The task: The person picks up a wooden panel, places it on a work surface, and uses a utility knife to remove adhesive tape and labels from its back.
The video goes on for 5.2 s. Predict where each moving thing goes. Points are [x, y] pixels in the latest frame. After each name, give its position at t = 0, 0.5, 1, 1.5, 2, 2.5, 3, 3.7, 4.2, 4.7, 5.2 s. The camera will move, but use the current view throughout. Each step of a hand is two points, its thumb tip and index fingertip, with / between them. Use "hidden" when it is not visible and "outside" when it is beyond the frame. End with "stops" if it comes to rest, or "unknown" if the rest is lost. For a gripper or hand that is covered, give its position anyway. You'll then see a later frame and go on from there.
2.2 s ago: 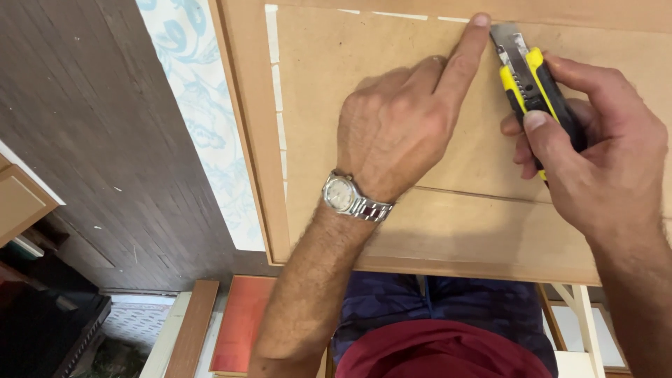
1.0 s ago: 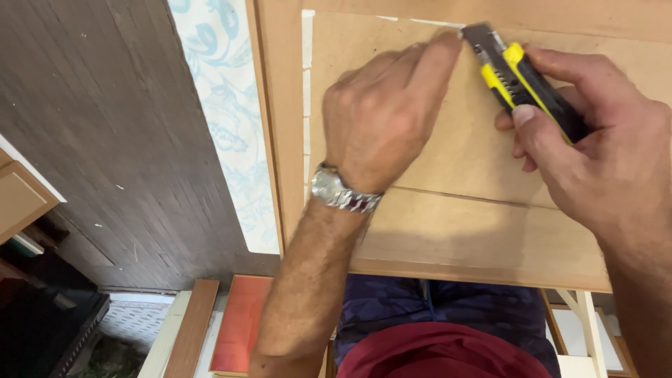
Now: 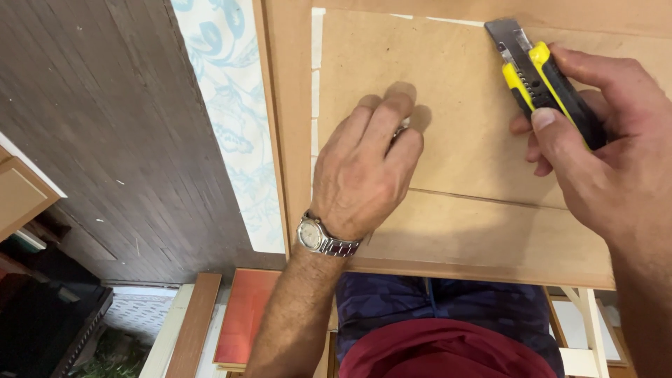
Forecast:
yellow and black utility knife: [546, 89] [543, 87] [518, 100] [589, 107] [496, 80] [476, 93] [485, 198] [602, 213] outside outside outside
bunch of white tape scraps: [401, 128] hidden hidden hidden hidden hidden hidden [330, 259] outside hidden hidden
left hand: [425, 114]/[402, 144] [397, 137]/[412, 119] [466, 81]/[446, 45] [435, 54]/[435, 44] [399, 57]/[409, 20] [408, 62]/[409, 34] [400, 183]/[398, 169] [279, 232]/[304, 260] outside outside outside
right hand: [542, 112]/[557, 61] [540, 110]/[558, 52] [517, 117]/[524, 66] [590, 124]/[614, 70] [495, 101]/[496, 44] [471, 110]/[480, 51] [488, 214]/[470, 174] [605, 232]/[593, 191] outside outside outside

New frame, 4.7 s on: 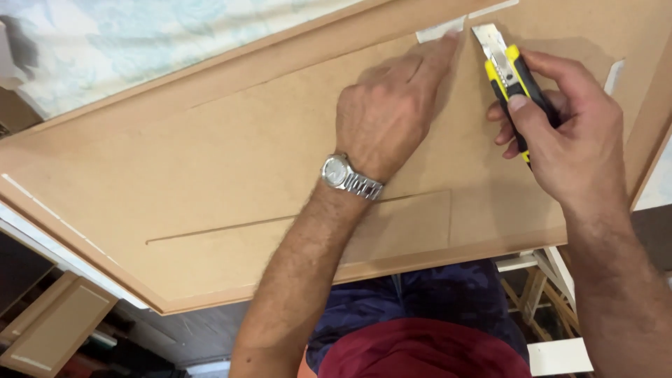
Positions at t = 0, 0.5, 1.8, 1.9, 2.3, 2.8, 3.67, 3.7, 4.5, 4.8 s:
yellow and black utility knife: [514, 89] [498, 109] [557, 90] [551, 110] [561, 60] [550, 60] [544, 61] [541, 69] [601, 45] [602, 37]
left hand: [423, 80]/[450, 31] [433, 89]/[434, 70] [458, 103]/[445, 56] [450, 87]/[494, 44] [448, 66]/[479, 15] [464, 58]/[494, 4] [466, 51]/[491, 5] [470, 49]/[489, 10] [458, 72]/[496, 37] [482, 56]/outside
right hand: [517, 100]/[523, 57] [495, 125]/[494, 81] [552, 108]/[560, 59] [544, 130]/[545, 76] [564, 74]/[569, 31] [548, 79]/[553, 32] [542, 82]/[550, 31] [540, 88]/[548, 35] [602, 63]/[618, 17] [603, 60]/[618, 9]

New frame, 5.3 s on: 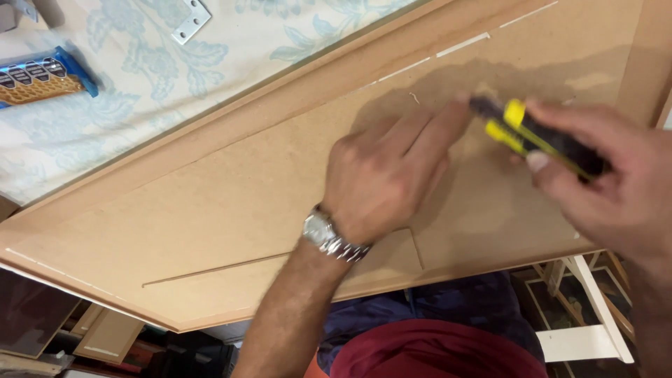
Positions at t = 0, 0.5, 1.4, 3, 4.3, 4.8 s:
yellow and black utility knife: [536, 136] [553, 90] [495, 194] [596, 271] [600, 225] [598, 232]
left hand: [436, 134]/[463, 105] [435, 90]/[476, 38] [386, 136]/[407, 94] [517, 159]/[500, 161] [486, 172]/[521, 156] [483, 170]/[514, 156]
right hand: [535, 161]/[535, 102] [552, 110]/[563, 59] [491, 210]/[503, 169] [584, 279]/[619, 259] [596, 225]/[599, 202] [589, 231]/[601, 206]

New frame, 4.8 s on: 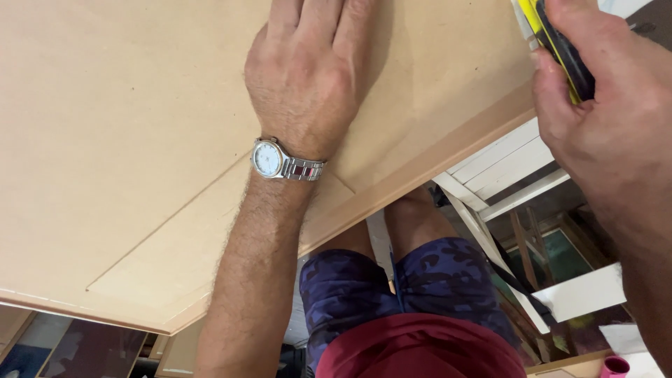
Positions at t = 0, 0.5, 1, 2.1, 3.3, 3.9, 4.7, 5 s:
yellow and black utility knife: [559, 47] [560, 56] [565, 66] [576, 90] [582, 119] [585, 126] [560, 151] [547, 161]
left hand: [339, 13]/outside [344, 19]/outside [342, 12]/outside [344, 4]/outside [332, 4]/outside [332, 3]/outside outside outside
right hand: [547, 52]/[547, 1] [550, 63]/[549, 24] [549, 74]/[569, 22] [568, 103]/[581, 56] [572, 133]/[586, 91] [579, 145]/[581, 100] [538, 163]/[580, 116] [525, 175]/[582, 142]

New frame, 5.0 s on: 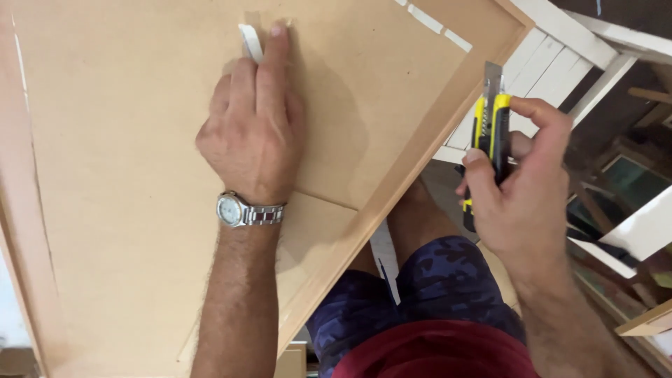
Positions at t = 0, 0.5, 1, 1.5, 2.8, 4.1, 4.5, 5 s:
yellow and black utility knife: [488, 136] [468, 117] [462, 106] [452, 126] [448, 148] [425, 90] [414, 112] [419, 86]
bunch of white tape scraps: hidden [285, 110] [284, 111] [281, 114] [381, 79] hidden [346, 88] [377, 77]
left hand: [258, 63]/[276, 30] [293, 69]/[291, 81] [291, 69]/[289, 79] [270, 78]/[288, 75] [390, 56]/[391, 67] [366, 15]/outside [348, 43]/[359, 27] [368, 31]/outside
right hand: [474, 155]/[512, 109] [462, 134]/[488, 92] [447, 133]/[473, 103] [444, 135]/[467, 109] [452, 165]/[464, 124] [428, 98]/[436, 57] [423, 126]/[433, 80] [422, 93]/[428, 52]

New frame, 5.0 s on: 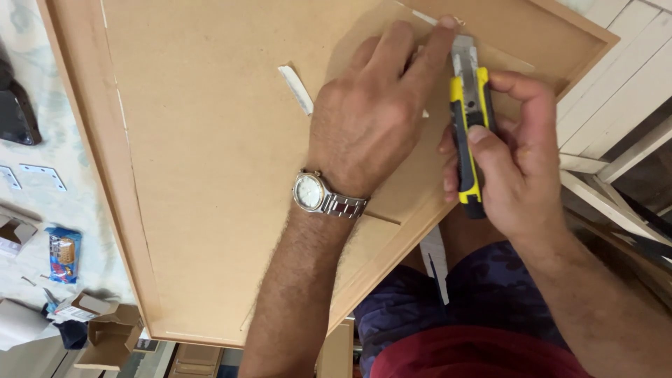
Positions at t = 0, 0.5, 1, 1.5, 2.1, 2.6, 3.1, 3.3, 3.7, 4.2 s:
yellow and black utility knife: [470, 121] [457, 192] [452, 179] [425, 229] [423, 213] [446, 169] [349, 289] [332, 330] [307, 350] [285, 352]
bunch of white tape scraps: [424, 113] [385, 171] [304, 99] [251, 350] [292, 339] [280, 356] outside outside outside [239, 377]
white tape strip: [296, 88] [296, 88] [279, 232] [267, 335] [286, 330] [271, 338] hidden hidden hidden hidden
left hand: [417, 65]/[446, 22] [385, 123]/[390, 122] [297, 87]/[287, 70] [248, 341]/[250, 346] [288, 338]/[289, 342] [272, 348]/[274, 354] outside outside outside [229, 375]/[237, 373]
right hand: [473, 128]/[483, 85] [466, 210]/[474, 163] [459, 194]/[463, 155] [411, 252]/[420, 230] [417, 230]/[413, 208] [389, 158]/[380, 143] [361, 298]/[347, 282] [341, 338]/[325, 321] [315, 359]/[305, 343] [291, 361]/[281, 343]

